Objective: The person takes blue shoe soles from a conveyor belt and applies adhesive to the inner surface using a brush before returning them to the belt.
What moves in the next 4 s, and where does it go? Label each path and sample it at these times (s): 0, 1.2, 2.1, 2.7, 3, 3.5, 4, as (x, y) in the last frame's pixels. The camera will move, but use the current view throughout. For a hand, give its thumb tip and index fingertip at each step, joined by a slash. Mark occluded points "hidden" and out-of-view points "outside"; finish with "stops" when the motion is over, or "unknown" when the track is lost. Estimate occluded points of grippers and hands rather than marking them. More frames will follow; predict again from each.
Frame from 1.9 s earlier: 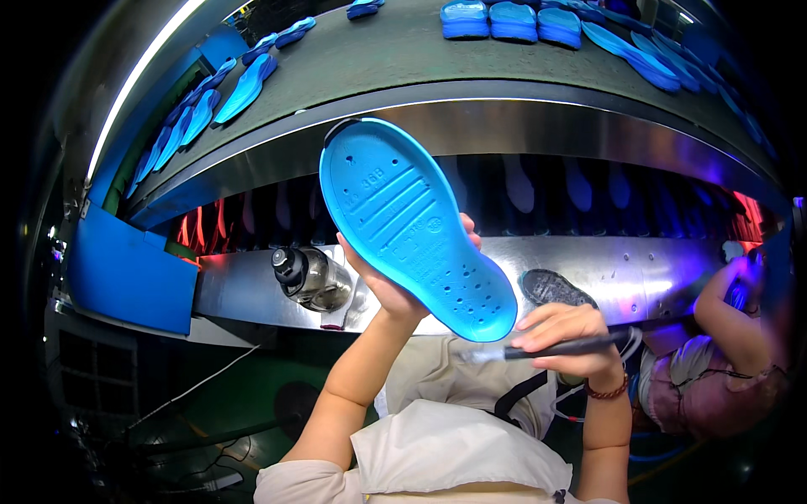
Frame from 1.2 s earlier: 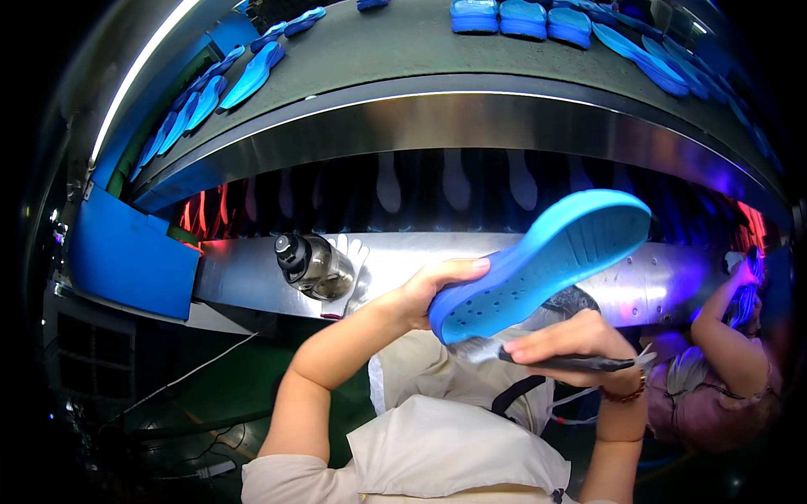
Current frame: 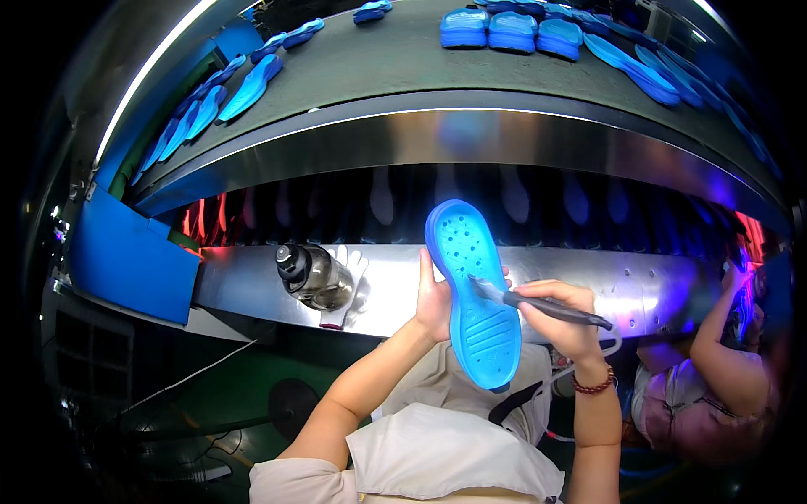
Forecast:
black-handled glue brush: (536, 304) (548, 367) (531, 327) (513, 396) (554, 375) (581, 340) (576, 254)
blue shoe sole: (474, 295) (453, 268) (479, 192) (513, 182) (524, 285) (497, 304) (505, 272)
left hand: (418, 246)/(492, 248) (435, 230)/(474, 233) (391, 241)/(473, 222) (414, 190)/(496, 199) (475, 235)/(514, 269) (461, 261)/(492, 285) (457, 250)/(497, 269)
right hand: (521, 313)/(519, 295) (533, 388)/(527, 362) (523, 346)/(525, 322) (503, 408)/(493, 396) (550, 380)/(533, 373) (569, 352)/(558, 338) (576, 257)/(578, 242)

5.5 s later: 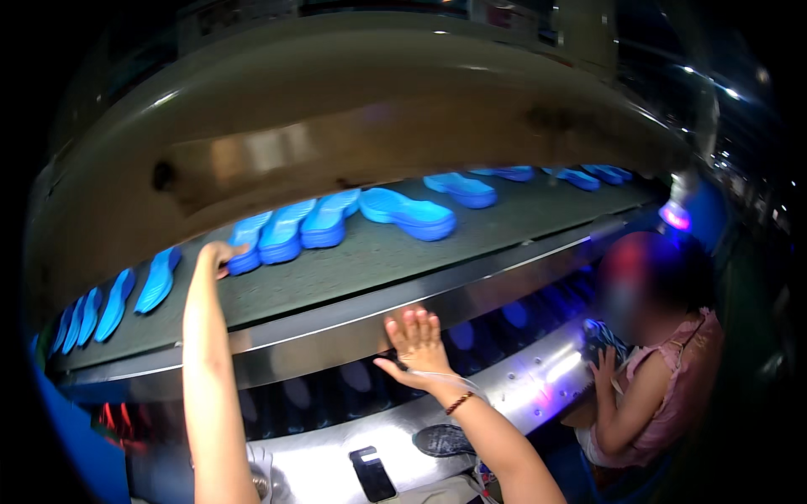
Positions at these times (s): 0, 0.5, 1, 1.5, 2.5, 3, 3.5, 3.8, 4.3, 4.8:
black-handled glue brush: hidden (393, 363) (415, 397) (439, 431) (368, 455) (379, 483) (395, 489) outside (408, 502) outside
blue shoe sole: (247, 241) (247, 233) (328, 232) (238, 382) (374, 465) (371, 477) (336, 469) (294, 457) (287, 447) (381, 456)
left hand: (242, 242)/(228, 255) (255, 240)/(251, 245) (366, 248)/(353, 242) (206, 423)/(210, 401) (324, 460)/(374, 444) (310, 461)/(369, 445) (274, 465)/(345, 442) (241, 466)/(309, 435) (232, 459)/(299, 425) (325, 479)/(365, 462)
right hand: (377, 360)/(391, 320) (372, 358)/(383, 318) (379, 362)/(395, 318) (438, 422)/(429, 413) (356, 456)/(352, 446) (367, 489)/(356, 479) outside/(379, 499) outside outside/(396, 499) outside

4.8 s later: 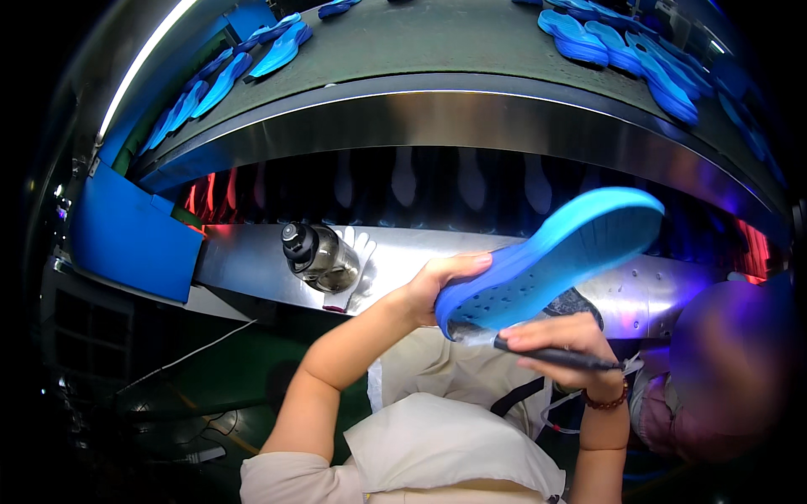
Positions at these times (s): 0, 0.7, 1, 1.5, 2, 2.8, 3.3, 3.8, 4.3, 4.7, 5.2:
black-handled glue brush: (536, 350) (565, 362) (567, 356) (523, 385) (533, 351) (531, 369) (537, 391) (565, 374) (545, 321) (540, 320) (577, 267)
blue shoe sole: (549, 261) (500, 305) (475, 281) (464, 272) (445, 246) (499, 180) (526, 196) (523, 307) (527, 271) (520, 261) (516, 274)
left hand: (484, 261)/(523, 263) (469, 267)/(492, 289) (413, 225)/(461, 248) (410, 231)/(478, 229) (373, 211)/(452, 196) (417, 230)/(476, 213) (454, 206)/(508, 211) (509, 271)/(515, 287) (473, 247)/(509, 259) (468, 248)/(504, 256) (479, 265)/(510, 267)
right hand: (528, 359)/(520, 340) (560, 370)/(547, 359) (554, 361)/(549, 340) (514, 369)/(509, 361) (527, 357)/(522, 340) (522, 368)/(524, 344) (520, 395)/(517, 375) (557, 370)/(539, 361) (544, 332)/(535, 315) (534, 318)/(535, 305) (567, 261)/(571, 249)

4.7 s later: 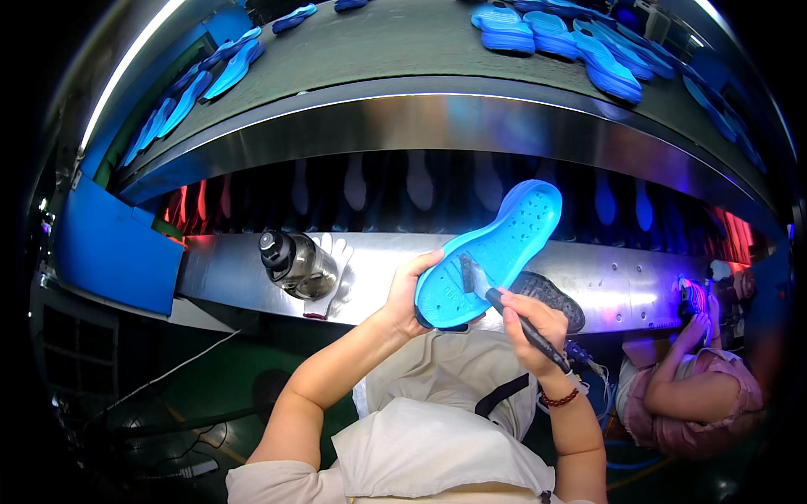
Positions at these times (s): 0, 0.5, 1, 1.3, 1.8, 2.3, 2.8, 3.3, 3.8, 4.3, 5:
black-handled glue brush: (511, 312) (546, 261) (567, 302) (592, 293) (581, 306) (555, 288) (502, 288) (535, 300) (553, 304) (567, 330) (562, 339)
blue shoe sole: (489, 257) (487, 270) (316, 50) (269, 51) stops
blue shoe sole: (503, 29) (503, 29) (503, 29) (503, 29) (452, 67) (468, 284) (478, 283) (488, 294) (473, 260) (430, 226) (545, 231)
left hand: (438, 248)/(474, 253) (450, 263)/(480, 264) (264, 101)/(317, 68) (454, 11)/(456, 12) (416, 52)/(395, 43) (423, 260)/(487, 263) (426, 259)/(480, 250) (427, 253)/(497, 247) (398, 240)/(497, 228) (348, 228)/(450, 190) (472, 260)/(514, 243)
right hand: (505, 311)/(506, 298) (535, 255)/(539, 244) (585, 307)/(574, 278) (586, 300)/(593, 279) (573, 305)/(580, 299) (553, 296)/(551, 275) (491, 287)/(491, 273) (522, 312)/(517, 291) (537, 324)/(534, 306) (544, 352)/(544, 336) (542, 351)/(535, 332)

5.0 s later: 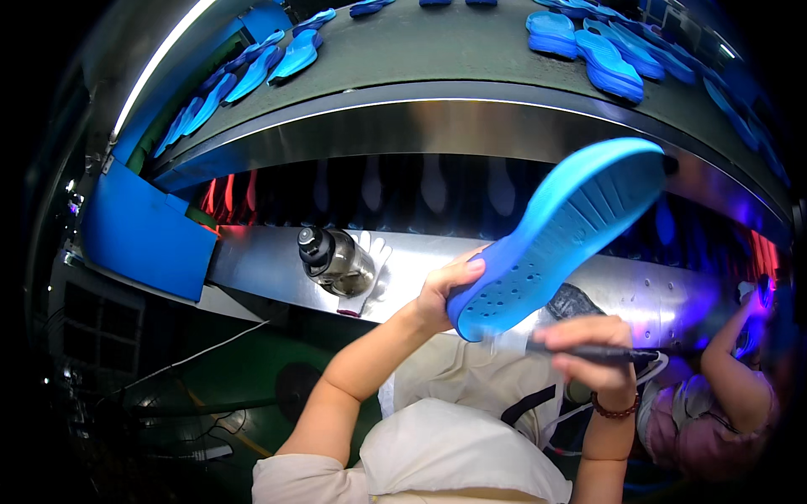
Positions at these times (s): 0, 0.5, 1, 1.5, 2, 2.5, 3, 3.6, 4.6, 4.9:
black-handled glue brush: (567, 349) (573, 376) (578, 349) (528, 330) (550, 377) (562, 328) (558, 353) (551, 356) (579, 293) (591, 280)
blue shoe sole: (559, 237) (527, 324) (508, 301) (477, 278) (457, 263) (482, 211) (511, 193) (551, 254) (528, 266) (524, 273)
left hand: (479, 261)/(528, 248) (507, 300)/(524, 311) (435, 261)/(472, 273) (422, 238)/(498, 237) (385, 224)/(472, 208) (409, 234)/(491, 217) (444, 228)/(499, 217) (492, 237)/(528, 250) (484, 253)/(515, 260) (487, 264)/(514, 270)
right hand: (546, 360)/(540, 339) (566, 377)/(552, 368) (569, 362)/(566, 344) (519, 331)/(515, 317) (528, 373)/(525, 355) (552, 349)/(553, 323) (538, 364)/(540, 341) (545, 364)/(537, 352) (573, 293)/(564, 282) (580, 272)/(582, 254)

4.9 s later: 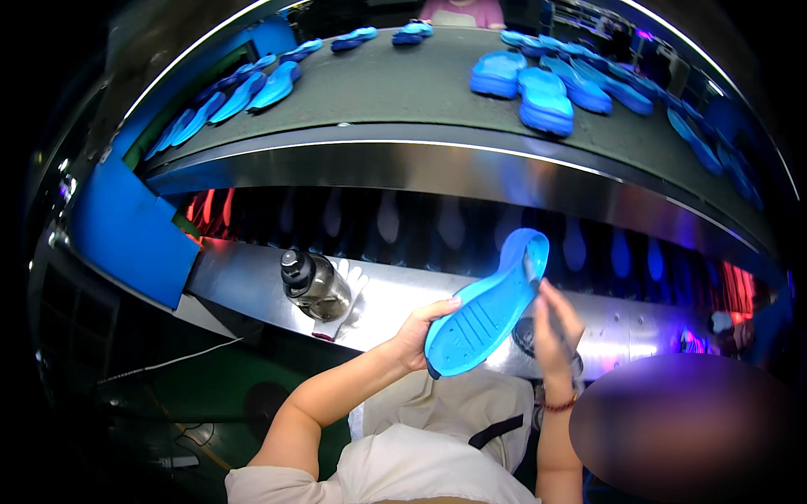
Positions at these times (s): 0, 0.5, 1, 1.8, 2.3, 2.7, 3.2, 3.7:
black-handled glue brush: (551, 312) (565, 351) (594, 361) (596, 346) (555, 319) (522, 306) (555, 311) (563, 341)
blue shoe sole: (488, 306) (358, 63) (348, 75) stops
blue shoe sole: (498, 73) (498, 73) (492, 62) (502, 129) (484, 318) (494, 326) (500, 327) (482, 287)
blue shoe sole: (545, 101) (545, 101) (539, 84) (571, 98) stops
left hand: (453, 296)/(479, 303) (327, 103)/(369, 86) (545, 114)/(508, 90) (480, 126)/(468, 122) (456, 296)/(503, 307) (454, 298)/(504, 300) (449, 285)/(513, 294) (416, 272)/(507, 269)
right hand: (541, 305)/(543, 289) (580, 354)/(571, 336) (603, 360)/(596, 350) (591, 349)/(593, 333) (555, 322)/(550, 306) (507, 304)/(507, 289) (540, 324)/(538, 305) (542, 358)/(541, 340)

